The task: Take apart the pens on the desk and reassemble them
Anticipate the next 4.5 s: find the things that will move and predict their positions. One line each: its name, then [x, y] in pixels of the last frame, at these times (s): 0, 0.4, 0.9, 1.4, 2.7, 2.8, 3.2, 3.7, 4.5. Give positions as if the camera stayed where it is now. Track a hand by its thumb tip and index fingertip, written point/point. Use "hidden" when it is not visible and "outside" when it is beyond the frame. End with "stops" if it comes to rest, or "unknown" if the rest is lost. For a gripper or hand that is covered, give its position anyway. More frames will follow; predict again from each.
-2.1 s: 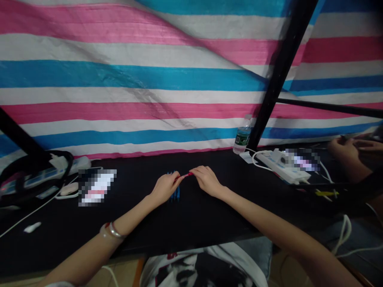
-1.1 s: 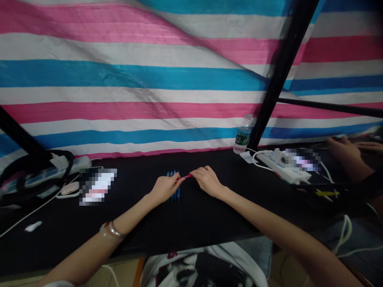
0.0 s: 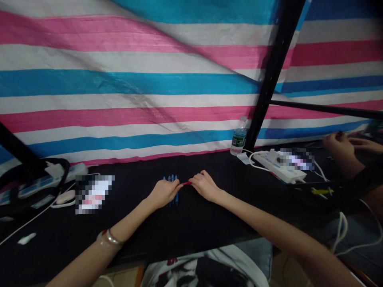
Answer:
pink-red pen: [183, 184] [184, 183] [184, 183] [183, 183] [185, 181] [185, 182] [183, 181] [179, 175] [172, 177]
left hand: [182, 186]/[177, 187] [181, 184]/[177, 189] [181, 183]/[177, 190] [180, 183]/[177, 189] [183, 184]/[184, 185] [183, 183]/[183, 185] [179, 181]/[176, 189] [171, 174]/[174, 178] [173, 175]/[175, 176]
right hand: [192, 182]/[191, 184] [191, 186]/[187, 177] [192, 184]/[189, 183] [191, 184]/[187, 182] [194, 182]/[188, 180] [194, 182]/[187, 179] [196, 179]/[188, 178] [198, 178]/[187, 174] [200, 168]/[199, 166]

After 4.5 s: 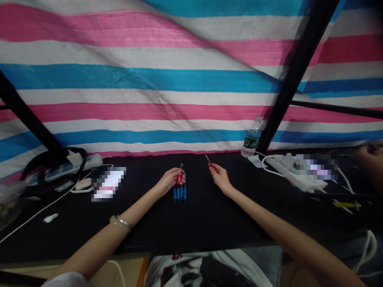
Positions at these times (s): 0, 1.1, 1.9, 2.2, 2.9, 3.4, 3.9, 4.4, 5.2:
pink-red pen: [181, 173] [191, 168] [191, 171] stops
right hand: [209, 167]/[208, 164] [209, 166]/[207, 166] [206, 171]/[205, 169] [207, 171]/[202, 169] [204, 174]/[203, 173] [204, 170]/[203, 176] [206, 167]/[208, 176] [205, 171]/[208, 176] [204, 168]/[207, 180]

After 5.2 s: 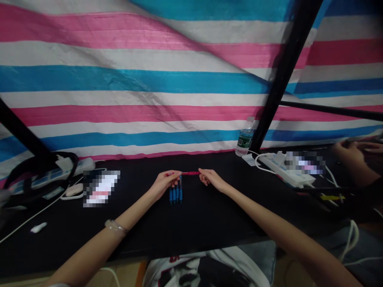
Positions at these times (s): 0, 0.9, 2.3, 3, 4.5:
pink-red pen: [184, 173] [182, 174] [164, 182] [168, 187] [170, 189]
left hand: [181, 174]/[182, 174] [176, 168]/[180, 173] [163, 164]/[160, 158] [169, 166]/[170, 161] [174, 167]/[174, 161]

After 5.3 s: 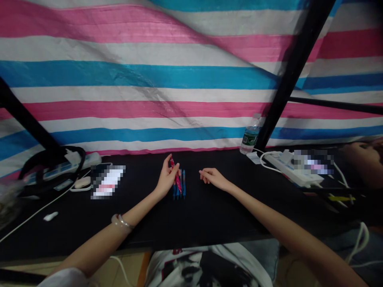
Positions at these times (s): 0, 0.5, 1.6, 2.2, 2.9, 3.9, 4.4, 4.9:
pink-red pen: [177, 176] [184, 178] [199, 180] [198, 180] stops
blue pen: [184, 184] [184, 184] [184, 184] [184, 184] [184, 184] [183, 179] [179, 165] [183, 170]
left hand: [179, 164]/[172, 154] [189, 173]/[177, 155] [185, 177]/[182, 178] [187, 179]/[183, 181] [189, 180]/[183, 181] [184, 178]/[182, 181] [179, 169]/[180, 168] [185, 176]/[186, 173]
right hand: [200, 171]/[202, 180] [190, 190]/[196, 193] [197, 186]/[205, 192] [196, 188]/[204, 193] [196, 188]/[204, 193] [196, 178]/[203, 185] [200, 171]/[203, 179] [198, 172]/[193, 168]

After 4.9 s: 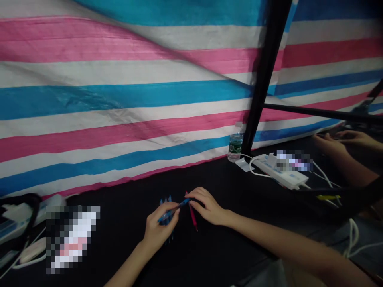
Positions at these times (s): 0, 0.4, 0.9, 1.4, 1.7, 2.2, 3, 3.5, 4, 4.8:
blue pen: [174, 210] [175, 204] [182, 204] [184, 206] [183, 206] [180, 204] [179, 204] [180, 206] [180, 205] [178, 203]
left hand: [177, 211]/[178, 207] [176, 205]/[173, 204] [180, 207]/[179, 209] [183, 208]/[181, 217] [182, 208]/[180, 218] [179, 205]/[176, 215] [178, 205]/[174, 216] [180, 206]/[174, 218] [182, 206]/[176, 219] [178, 203]/[174, 215]
right hand: [192, 203]/[186, 198] [194, 198]/[194, 204] [197, 192]/[203, 207] [196, 194]/[203, 206] [195, 196]/[201, 205] [192, 203]/[191, 200] [193, 203]/[188, 202] [192, 207]/[185, 201] [195, 203]/[190, 204] [191, 204]/[182, 200]

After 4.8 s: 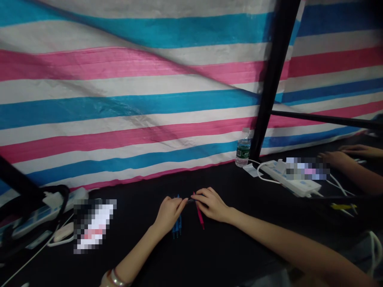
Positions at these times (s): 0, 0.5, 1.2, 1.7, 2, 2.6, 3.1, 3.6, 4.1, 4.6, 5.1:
blue pen: [187, 201] [188, 200] [185, 198] [186, 196] [187, 197] [186, 195] [178, 197] [182, 198] [183, 196] [186, 197] [188, 197]
left hand: [187, 200]/[182, 212] [187, 203]/[187, 203] [182, 198]/[182, 204] [183, 199]/[185, 198] [185, 202]/[186, 197] [184, 199]/[186, 197] [179, 194]/[180, 195] [184, 198]/[184, 196] [184, 199]/[185, 197] stops
right hand: [199, 203]/[191, 198] [201, 201]/[192, 196] [204, 194]/[197, 193] [205, 194]/[198, 193] [206, 194]/[199, 193] [205, 194]/[198, 191] [206, 189]/[204, 183] [203, 195]/[202, 189] [203, 195]/[201, 190] [205, 196]/[202, 193] [204, 197]/[199, 195]

